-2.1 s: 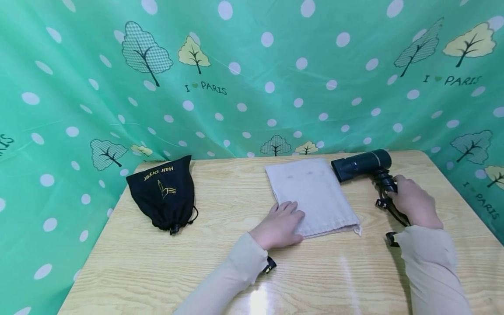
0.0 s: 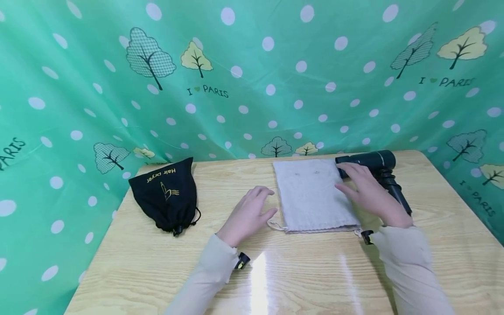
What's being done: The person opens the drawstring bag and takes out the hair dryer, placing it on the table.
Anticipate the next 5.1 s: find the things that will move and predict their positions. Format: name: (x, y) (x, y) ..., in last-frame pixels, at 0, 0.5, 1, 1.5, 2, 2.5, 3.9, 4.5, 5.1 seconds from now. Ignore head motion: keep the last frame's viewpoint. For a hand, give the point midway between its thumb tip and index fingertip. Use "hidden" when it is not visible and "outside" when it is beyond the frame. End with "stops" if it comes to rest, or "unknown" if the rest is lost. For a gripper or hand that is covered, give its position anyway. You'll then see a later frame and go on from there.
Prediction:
right hand: (334, 175) (303, 179) (278, 186) (245, 195) (223, 204) (212, 209) (177, 217) (178, 217) (183, 215)

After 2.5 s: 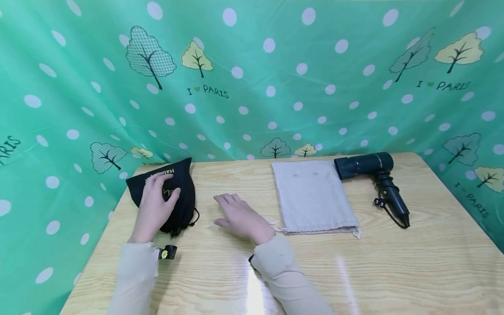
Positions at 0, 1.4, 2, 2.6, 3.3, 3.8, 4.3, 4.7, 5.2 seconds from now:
black drawstring bag with gold print: (165, 194) (165, 194) (166, 193) (171, 193) (175, 193) (183, 193) (190, 192) (194, 192) (199, 192)
left hand: (171, 184) (164, 191) (166, 192) (171, 192) (175, 191) (182, 191) (189, 191) (192, 191) (196, 190)
right hand: (211, 210) (175, 218) (177, 218) (182, 215) (187, 215) (193, 215) (199, 217) stops

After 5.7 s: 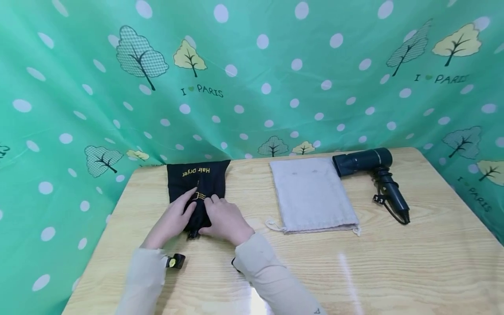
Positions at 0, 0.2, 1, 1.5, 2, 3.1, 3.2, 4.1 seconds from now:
left hand: (192, 195) (190, 199) (184, 219) stops

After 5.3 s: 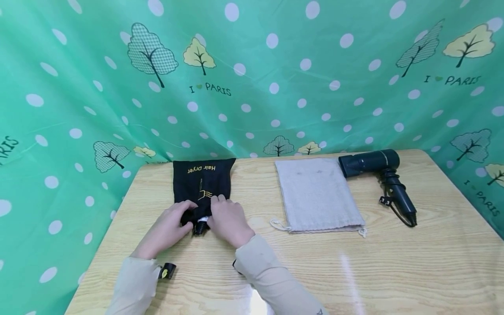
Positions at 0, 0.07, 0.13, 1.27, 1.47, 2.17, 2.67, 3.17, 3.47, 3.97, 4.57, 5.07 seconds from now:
left hand: (190, 216) (190, 216) (190, 216) (188, 216) (188, 216) (187, 216) (187, 217) (186, 217) (185, 217) (181, 217) (177, 216) (176, 216)
right hand: (208, 212) (209, 212) (209, 212) (212, 212) (212, 212) (213, 212) (210, 213) (213, 210) (213, 209) (215, 208) (218, 207) (221, 205)

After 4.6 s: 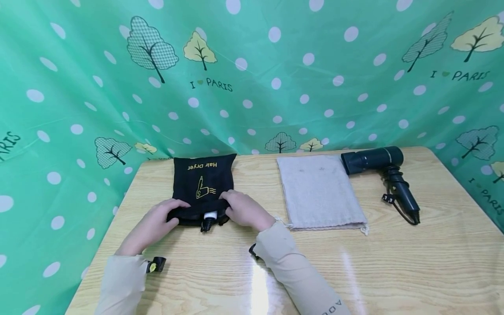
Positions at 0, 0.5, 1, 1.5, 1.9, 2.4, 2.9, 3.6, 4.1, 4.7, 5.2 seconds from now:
left hand: (178, 213) (177, 213) (175, 213) (177, 214) (175, 215) (178, 218) (181, 220) (184, 205) (190, 215) stops
right hand: (220, 204) (222, 202) (223, 203) (224, 205) (226, 204) (226, 204) (223, 203) (213, 191) (208, 198) stops

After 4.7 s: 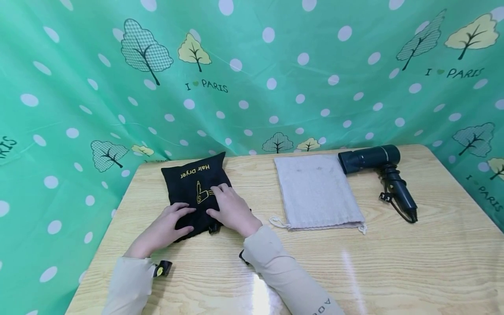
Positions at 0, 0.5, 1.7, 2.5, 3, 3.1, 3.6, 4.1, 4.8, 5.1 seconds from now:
black drawstring bag with gold print: (198, 192) (197, 194) (193, 198) (193, 200) stops
left hand: (189, 220) (189, 220) (177, 214) (161, 205) (157, 203) (156, 202) (153, 199) stops
right hand: (205, 199) (206, 200) (208, 200) (209, 199) (209, 199) (209, 199) (210, 200) (209, 199) (218, 204) (229, 213)

